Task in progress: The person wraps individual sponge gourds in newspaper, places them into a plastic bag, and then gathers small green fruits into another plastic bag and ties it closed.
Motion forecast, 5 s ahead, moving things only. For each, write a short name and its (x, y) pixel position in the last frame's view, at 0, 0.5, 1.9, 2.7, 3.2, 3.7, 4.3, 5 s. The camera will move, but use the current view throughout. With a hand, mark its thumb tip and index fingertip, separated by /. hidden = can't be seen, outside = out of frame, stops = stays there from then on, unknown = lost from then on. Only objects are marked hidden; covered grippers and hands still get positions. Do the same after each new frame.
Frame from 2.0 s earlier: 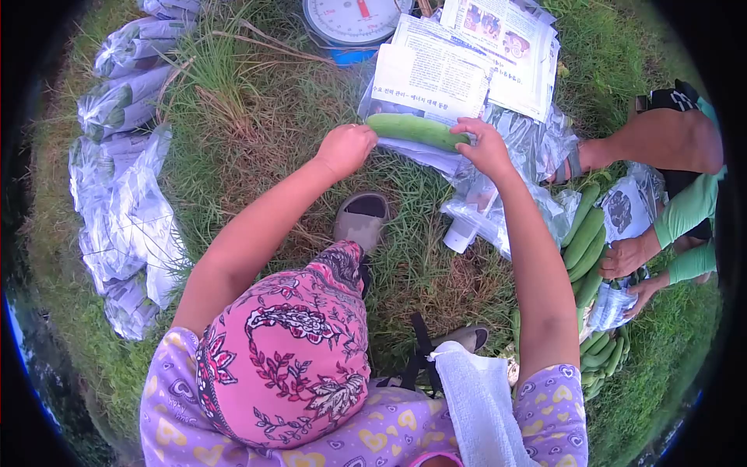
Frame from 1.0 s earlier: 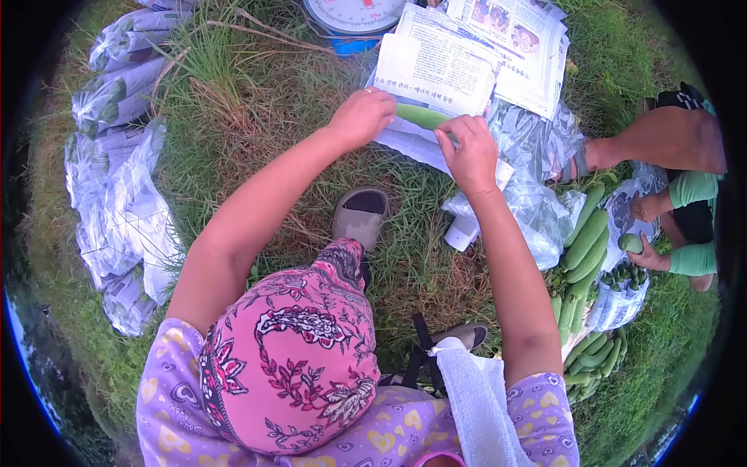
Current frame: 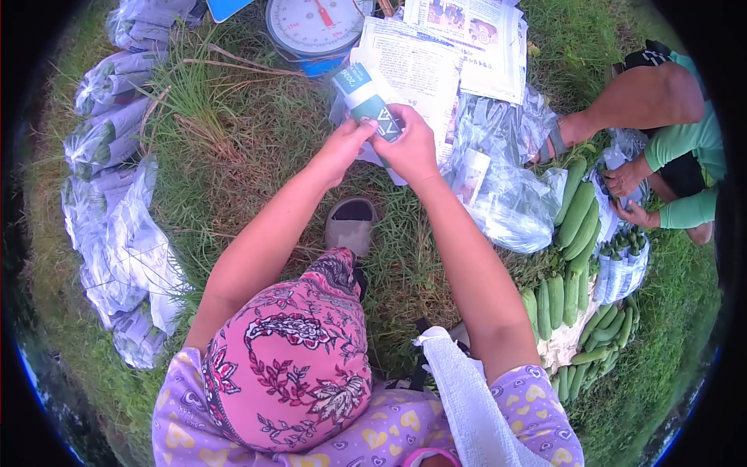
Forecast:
newspaper sheet with green print: (373, 107) (455, 193) (480, 223) (485, 205) stops
left hand: (374, 121)/(376, 119) (468, 194)/(463, 168) (453, 202)/(472, 188) (449, 217)/(474, 189) (435, 225)/(460, 207) (432, 226)/(458, 207) (407, 210)/(447, 190) (534, 305)/(564, 305)
right hand: (374, 136)/(388, 110) (439, 234)/(474, 196) (472, 229)/(493, 218) (536, 198)/(530, 183) (514, 250)/(514, 243) (466, 227)/(491, 215) (568, 340)/(577, 318) (529, 409)/(526, 406)

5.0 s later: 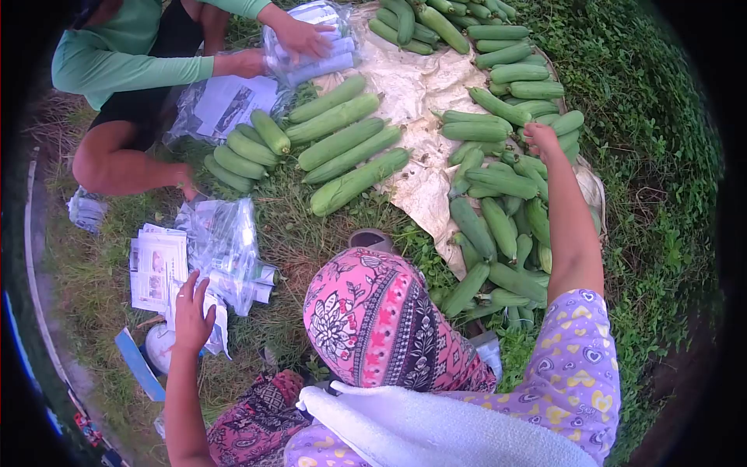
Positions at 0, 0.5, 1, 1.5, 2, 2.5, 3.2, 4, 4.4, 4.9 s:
green sponge gourd: (500, 106) (496, 104) (494, 97) (374, 64) (188, 314) (217, 330) (214, 330) hidden hidden hidden
newspaper sheet with green print: (201, 318) (201, 318) (201, 318) (201, 318) (201, 318) (199, 319) (201, 318) (201, 320) (211, 317) (214, 332)
left hand: (210, 310)/(205, 280) (261, 306)/(258, 275) (235, 322)/(226, 296) (214, 356)/(203, 344) (230, 350)/(220, 343) (221, 348)/(221, 347) (218, 344)/(217, 344) (204, 342)/(201, 341) (215, 338)/(217, 334) (207, 345)/(205, 338)
right hand: (523, 123)/(523, 125) (519, 117)/(530, 109) (512, 97)/(525, 83) (359, 32)/(362, 33) (183, 336)/(176, 331) (219, 326)/(213, 324) (219, 325)/(217, 322) (214, 335)/(213, 337) (207, 323)/(202, 326) (215, 343)/(206, 337)

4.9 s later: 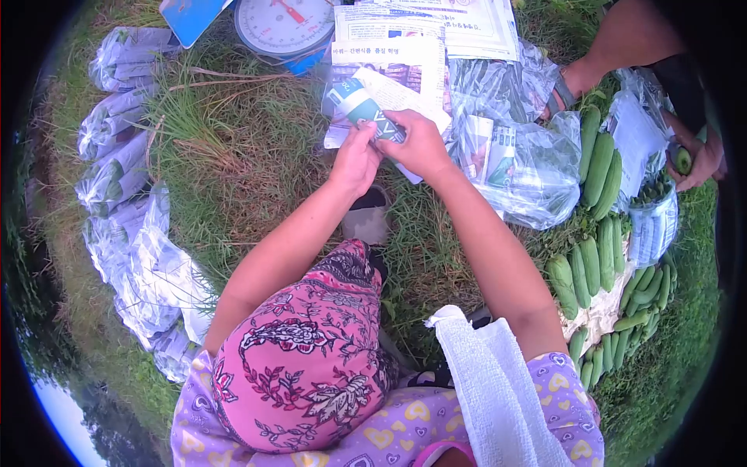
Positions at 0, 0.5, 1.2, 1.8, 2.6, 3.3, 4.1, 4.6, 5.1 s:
newspaper sheet with green print: (379, 117) (455, 174) (466, 184) (499, 287) (518, 191) (518, 172) stops
left hand: (370, 122)/(377, 110) (466, 166)/(471, 150) (482, 177)/(481, 169) (485, 257)/(495, 224) (479, 209)/(497, 196) (468, 212)/(490, 199) (451, 236)/(484, 221) (506, 224)/(548, 217) (527, 236)/(558, 228)
right hand: (384, 142)/(384, 115) (451, 214)/(493, 167) (459, 237)/(495, 200) (491, 314)/(500, 282) (517, 211)/(520, 197) (506, 200)/(525, 187) (603, 310)/(609, 288) (580, 376)/(580, 373) (576, 362)/(566, 366)

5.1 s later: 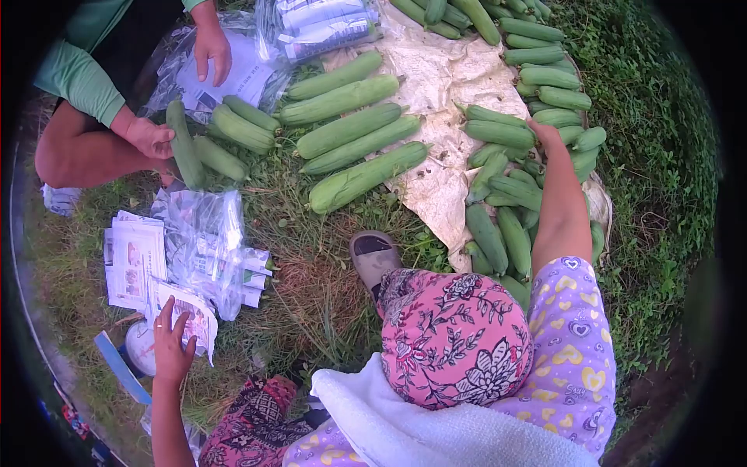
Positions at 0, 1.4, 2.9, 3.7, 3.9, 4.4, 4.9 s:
green sponge gourd: (500, 133) (181, 348) (198, 328) hidden hidden hidden hidden
newspaper sheet with large colour photo: (187, 315) (187, 315) (185, 320) (192, 322) (196, 322) (214, 344) (203, 346)
left hand: (191, 342)/(186, 317) (209, 367)/(189, 340) (199, 352)/(192, 348) (195, 343)/(199, 339) (194, 344)/(199, 337) (196, 353)/(200, 339) (181, 344)/(183, 332)
right hand: (525, 121)/(533, 132) (166, 374)/(143, 373) (201, 325)/(198, 323) (200, 331)/(189, 330) (203, 333)/(192, 327) (206, 354)/(208, 344) (202, 365)/(186, 330)

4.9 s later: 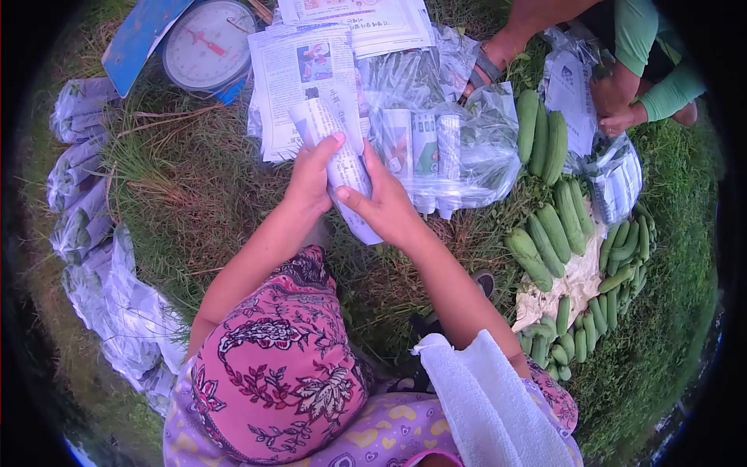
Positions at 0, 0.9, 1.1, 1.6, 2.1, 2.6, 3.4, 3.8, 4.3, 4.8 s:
newspaper sheet with large colour photo: (336, 169) (473, 271) (469, 226) (472, 163) (471, 156) stops
green sponge gourd: hidden hidden hidden hidden hidden (570, 374) (570, 374) (570, 374) (565, 373) (628, 267)
left hand: (338, 136)/(347, 127) (414, 226)/(419, 199) (414, 211)/(423, 185) (407, 218)/(424, 191) (388, 223)/(412, 200) (367, 183)/(415, 161) (343, 176)/(381, 142) (287, 155)/(304, 123) (304, 159)/(323, 127) (298, 170)/(306, 145)
right hand: (335, 196)/(367, 140) (479, 295)/(476, 265) (466, 245)/(471, 221) (466, 185)/(474, 171) (478, 201)/(498, 181) (626, 353)/(625, 349) (565, 304)/(569, 297) (567, 319)/(576, 314) (558, 374)/(560, 377) (607, 302)/(613, 270)

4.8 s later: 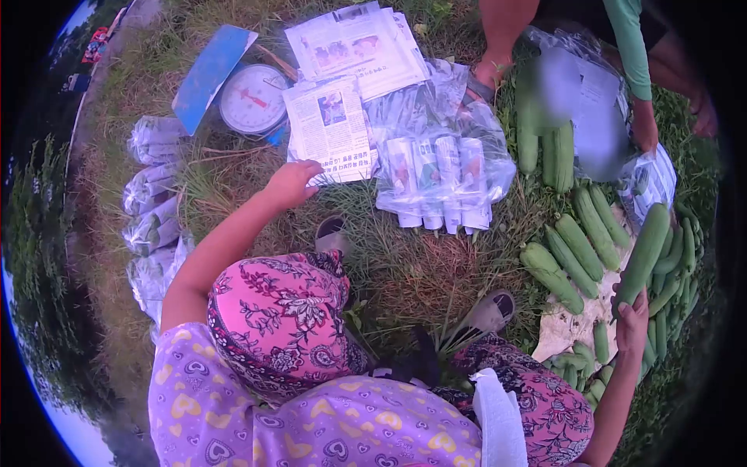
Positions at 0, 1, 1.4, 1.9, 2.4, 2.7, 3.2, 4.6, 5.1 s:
green sponge gourd: (642, 257) (323, 158) (326, 158) (325, 155) (325, 155) (325, 155) (325, 153) (329, 147) hidden
left hand: (315, 189)/(321, 171) (308, 188)/(308, 181) (305, 180)/(304, 182) (303, 186)/(302, 187) (302, 185)/(301, 185) (302, 186)/(301, 186) (309, 178)/(309, 173) (304, 157)/(303, 156) (310, 170)/(309, 167)
right hand: (622, 305)/(632, 270) (346, 182)/(344, 176) (350, 173)/(354, 173) (344, 180)/(348, 178) (345, 178)/(348, 176) (344, 177)/(347, 175) (339, 166)/(341, 165) (323, 171)/(317, 168) (333, 157)/(318, 143)

